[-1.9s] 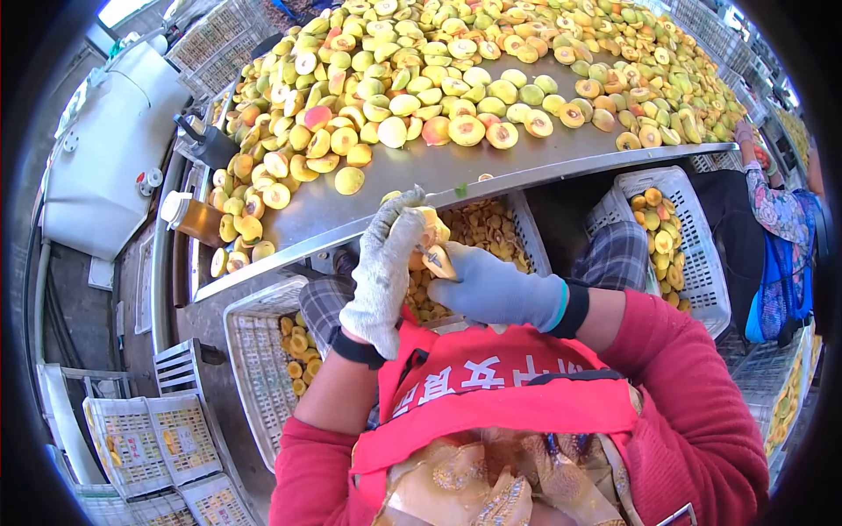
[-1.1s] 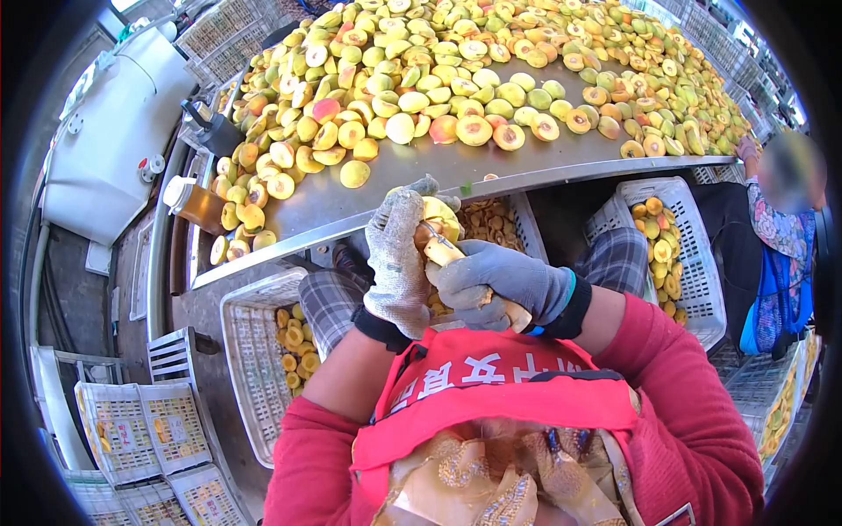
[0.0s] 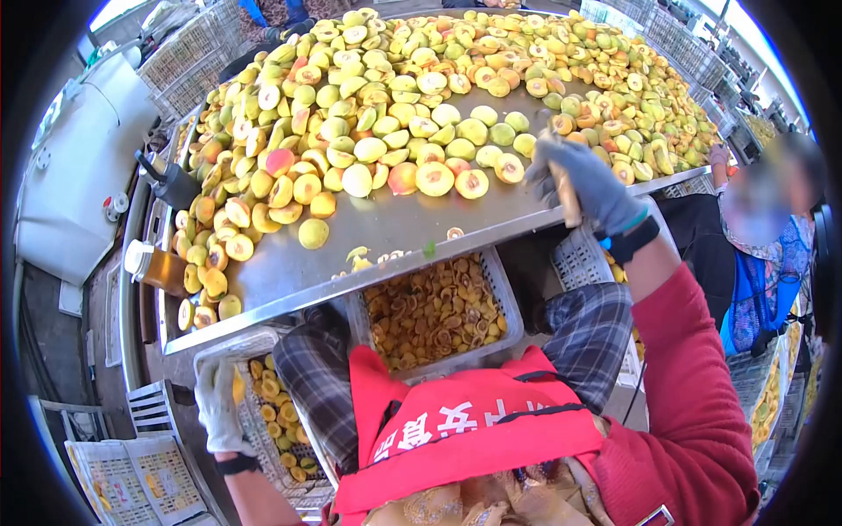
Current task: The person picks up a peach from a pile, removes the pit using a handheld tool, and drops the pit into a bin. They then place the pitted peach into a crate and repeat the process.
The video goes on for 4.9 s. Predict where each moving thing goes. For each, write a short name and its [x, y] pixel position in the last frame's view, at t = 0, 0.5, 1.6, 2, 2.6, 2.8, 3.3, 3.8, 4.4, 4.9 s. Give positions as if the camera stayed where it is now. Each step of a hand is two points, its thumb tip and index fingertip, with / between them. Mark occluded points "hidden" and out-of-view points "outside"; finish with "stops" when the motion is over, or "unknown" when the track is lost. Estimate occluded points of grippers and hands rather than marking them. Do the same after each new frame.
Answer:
wooden-handled pitting tool: [563, 184] [550, 140] [473, 86] [401, 86] [463, 88] [483, 90] [503, 90] [412, 119] [517, 141] [466, 170]
left hand: [232, 367]/[223, 359] [225, 208]/[208, 201] [279, 142]/[265, 131] [289, 143]/[278, 128] [278, 198]/[275, 177] [276, 198]/[275, 177] [277, 194]/[275, 175] [278, 194]/[267, 172] [256, 305]/[246, 285] [389, 317]/[377, 286]
right hand: [542, 143]/[534, 161] [537, 114]/[549, 123] [455, 70]/[462, 72] [396, 93]/[392, 90] [384, 113]/[376, 107] [462, 81]/[458, 71] [489, 74]/[491, 78] [406, 128]/[410, 124] [510, 148]/[511, 141] [468, 181]/[467, 171]

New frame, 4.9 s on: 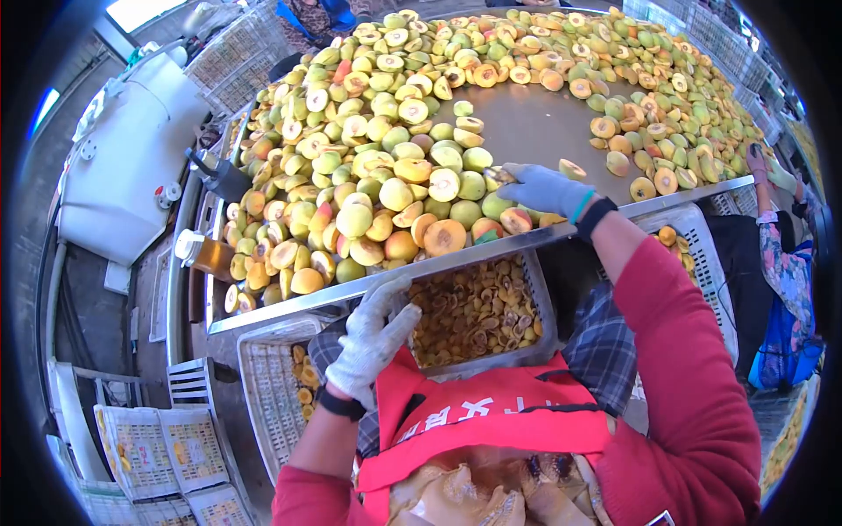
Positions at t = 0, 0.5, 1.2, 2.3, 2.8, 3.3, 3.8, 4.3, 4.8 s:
wooden-handled pitting tool: [501, 175] [519, 283] [535, 250] [509, 287] [493, 307] [529, 336] [546, 333] [527, 309] [521, 311]
large orange peach half: [445, 238] [451, 234] [491, 270] [478, 282] [480, 288] [487, 295] [362, 312] hidden hidden
small orange peach half: hidden hidden [432, 230] [432, 230] [432, 230] [432, 230] [432, 230] [432, 230] [447, 239]
left hand: [414, 314]/[407, 284] [456, 239]/[448, 209] [499, 254]/[486, 239] [471, 266]/[472, 249] [485, 260]/[485, 255] [498, 269]/[508, 266] [365, 290]/[363, 274] [429, 234]/[408, 205] [444, 250]/[437, 221]
right hand: [501, 186]/[503, 175] [521, 266]/[499, 263] [525, 255]/[513, 249] [501, 304]/[509, 291] [492, 326]/[488, 307] [506, 328]/[500, 344] [536, 300]/[530, 318] [515, 289]/[509, 304] [510, 294]/[504, 307]

